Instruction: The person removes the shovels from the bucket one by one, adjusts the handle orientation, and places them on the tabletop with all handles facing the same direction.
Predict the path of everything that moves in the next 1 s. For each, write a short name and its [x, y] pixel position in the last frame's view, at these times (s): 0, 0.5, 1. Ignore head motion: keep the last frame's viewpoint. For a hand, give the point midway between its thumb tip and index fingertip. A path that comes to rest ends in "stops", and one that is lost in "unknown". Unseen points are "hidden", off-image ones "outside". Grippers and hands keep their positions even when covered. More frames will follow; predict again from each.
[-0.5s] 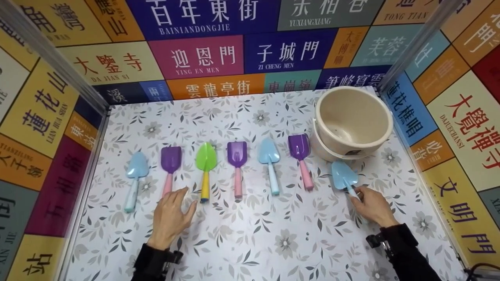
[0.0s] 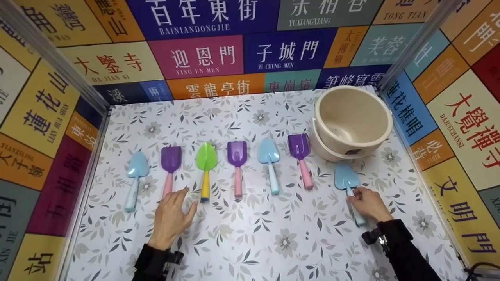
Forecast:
right hand: [355, 193] [353, 195] [367, 181]

